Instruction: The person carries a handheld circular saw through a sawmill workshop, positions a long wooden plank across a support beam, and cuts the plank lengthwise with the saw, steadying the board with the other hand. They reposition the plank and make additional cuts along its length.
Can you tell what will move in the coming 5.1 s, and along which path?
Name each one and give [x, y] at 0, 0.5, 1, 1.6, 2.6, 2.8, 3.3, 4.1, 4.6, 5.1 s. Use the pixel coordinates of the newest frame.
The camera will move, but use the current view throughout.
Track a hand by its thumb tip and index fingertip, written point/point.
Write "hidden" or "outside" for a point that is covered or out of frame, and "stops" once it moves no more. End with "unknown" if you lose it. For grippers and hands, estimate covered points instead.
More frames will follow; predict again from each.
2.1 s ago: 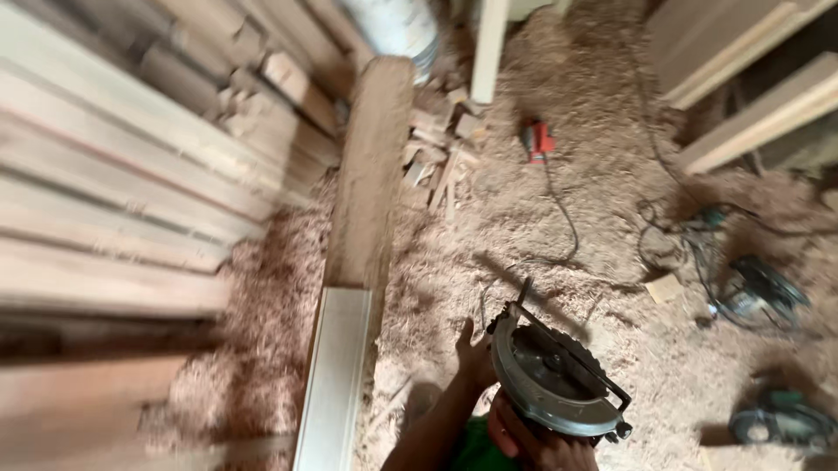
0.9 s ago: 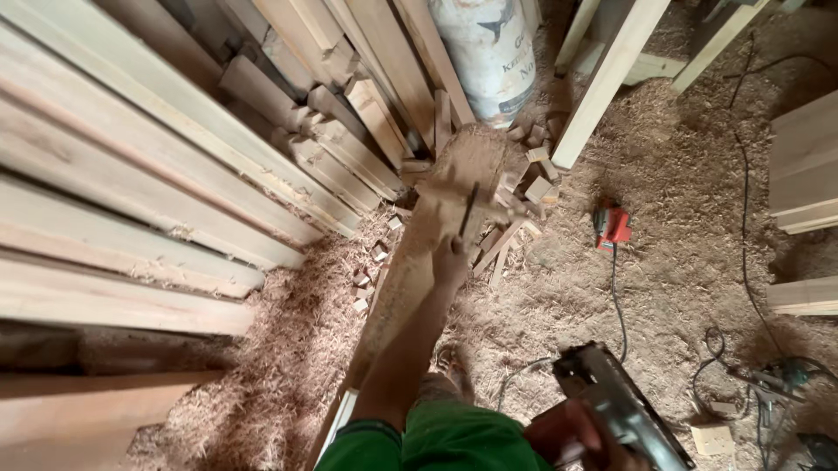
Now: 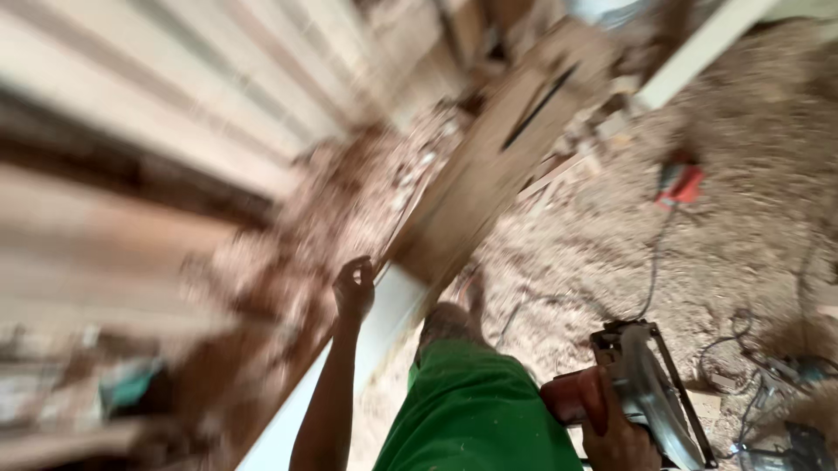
red and grey circular saw: [631, 392] [577, 459] [503, 441] [436, 459] outside outside outside [467, 457] [466, 452] [457, 465]
pale wooden plank: [321, 386] [325, 400] [326, 396] [314, 409] [325, 395] stops
left hand: [367, 262]/[366, 258] [318, 457]/[259, 435] [320, 454]/[258, 432] outside outside outside outside outside outside outside
right hand: [589, 414]/[600, 374] outside/[566, 432] [478, 425]/[479, 380] outside/[416, 427] outside outside outside outside outside outside

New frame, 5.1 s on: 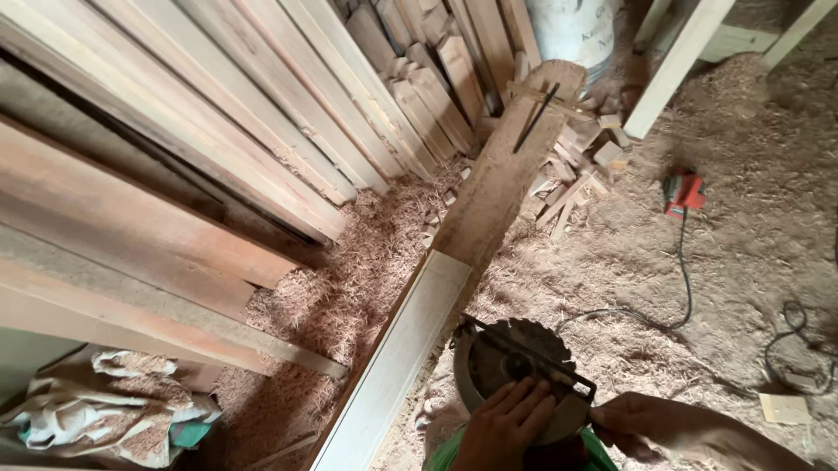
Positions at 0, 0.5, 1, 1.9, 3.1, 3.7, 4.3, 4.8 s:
red and grey circular saw: [519, 385] [505, 382] [491, 390] [423, 390] [391, 322] [442, 278] [451, 270] [448, 272]
left hand: [537, 426]/[548, 400] [522, 420]/[531, 394] [503, 429]/[516, 398] [426, 428]/[444, 388] [388, 343]/[402, 308] [434, 297]/[458, 280] [442, 279]/[468, 268] [437, 276]/[461, 271]
right hand: [596, 413]/[614, 448] [580, 396]/[588, 442] [574, 431]/[568, 417] [493, 394]/[490, 375] [504, 324]/[498, 314] [437, 347]/[420, 316] [434, 331]/[422, 302] [428, 331]/[416, 298]

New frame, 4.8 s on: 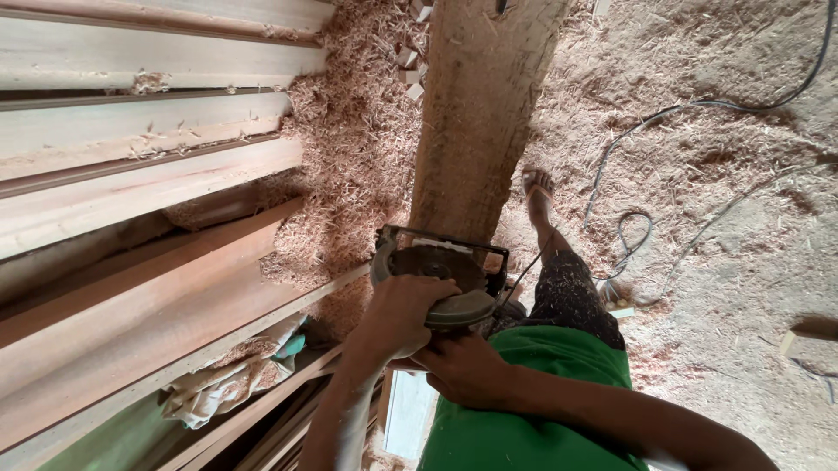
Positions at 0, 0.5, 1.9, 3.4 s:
red and grey circular saw: [436, 285] [435, 291] [428, 290] [408, 307]
left hand: [423, 322]/[452, 292] [414, 329]/[450, 293] [469, 338]/[472, 311] [432, 375]/[444, 349]
right hand: [435, 376]/[407, 349] [482, 380]/[475, 370] [492, 312]/[494, 308] [496, 330]/[479, 321]

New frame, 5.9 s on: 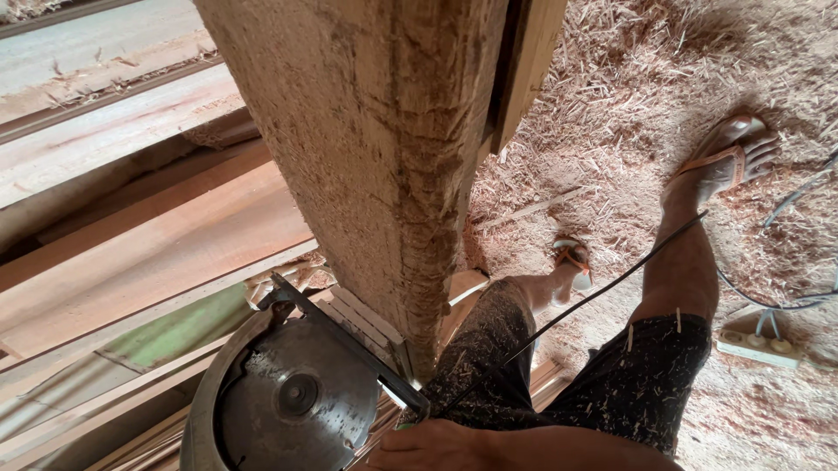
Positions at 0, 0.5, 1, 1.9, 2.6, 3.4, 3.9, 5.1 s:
red and grey circular saw: [291, 390] [295, 391] [291, 399] [262, 411] [264, 405] [275, 382] [328, 334] [329, 357]
right hand: outside/[360, 465] outside/[365, 468] outside [375, 442]/[364, 442] [378, 420]/[363, 422] [334, 435]/[325, 425] [364, 390]/[389, 368] [377, 441]/[401, 421]

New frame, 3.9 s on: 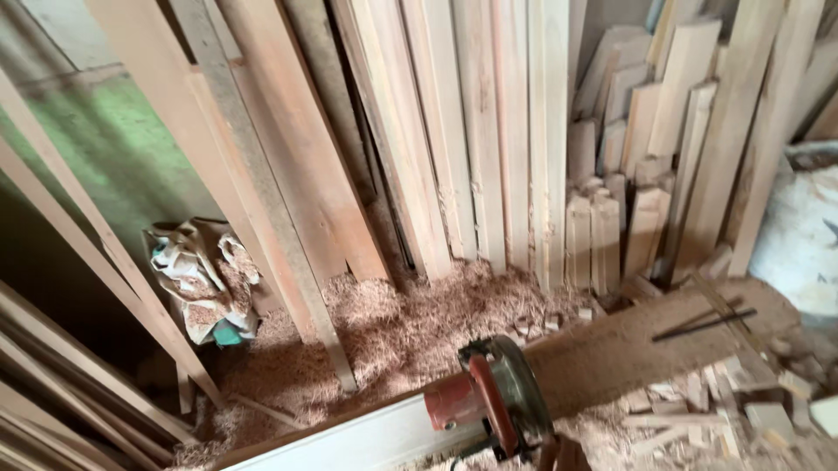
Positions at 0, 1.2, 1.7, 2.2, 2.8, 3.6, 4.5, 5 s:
red and grey circular saw: [491, 399] [490, 407] [495, 409] [491, 415] [487, 412] outside outside outside
pale wooden plank: [354, 445] [354, 445] [354, 445] [354, 445] [396, 448] [365, 460] [430, 442] [393, 446]
right hand: [549, 431]/[552, 434] [546, 451]/[548, 455] [552, 455]/[551, 465] [558, 461]/[552, 468] [546, 461]/[565, 459] outside outside outside

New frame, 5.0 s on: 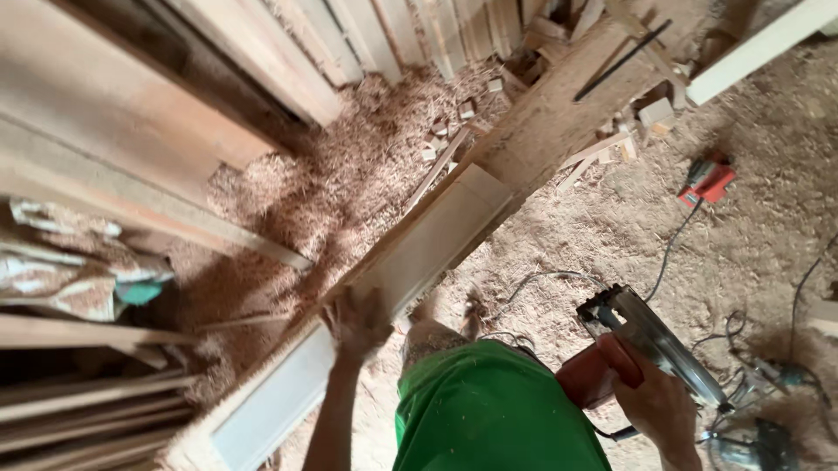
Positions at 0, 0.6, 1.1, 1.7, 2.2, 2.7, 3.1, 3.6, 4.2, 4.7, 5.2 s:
red and grey circular saw: [632, 356] [586, 304] [490, 268] [491, 266] [489, 263] [489, 261] [484, 257] [475, 251] [468, 243] [460, 235] [450, 230]
pale wooden plank: [364, 307] [363, 317] [360, 324] [371, 328] [374, 333] stops
left hand: [402, 320]/[377, 275] [415, 277]/[396, 257] [443, 255]/[418, 231] [451, 263]/[433, 236] [456, 263]/[437, 237] [459, 264]/[438, 238] [456, 261]/[435, 236] [458, 267]/[440, 238] [449, 264]/[427, 232] [455, 263]/[430, 236] [459, 266]/[432, 236]
right hand: [615, 379]/[629, 344] [584, 328]/[592, 296] [498, 299]/[504, 271] [502, 296]/[510, 279] [501, 293]/[505, 273] [500, 292]/[505, 273] [498, 289]/[502, 272] [490, 284]/[494, 268] [484, 274]/[488, 257] [475, 265]/[478, 247] [464, 260]/[463, 237]

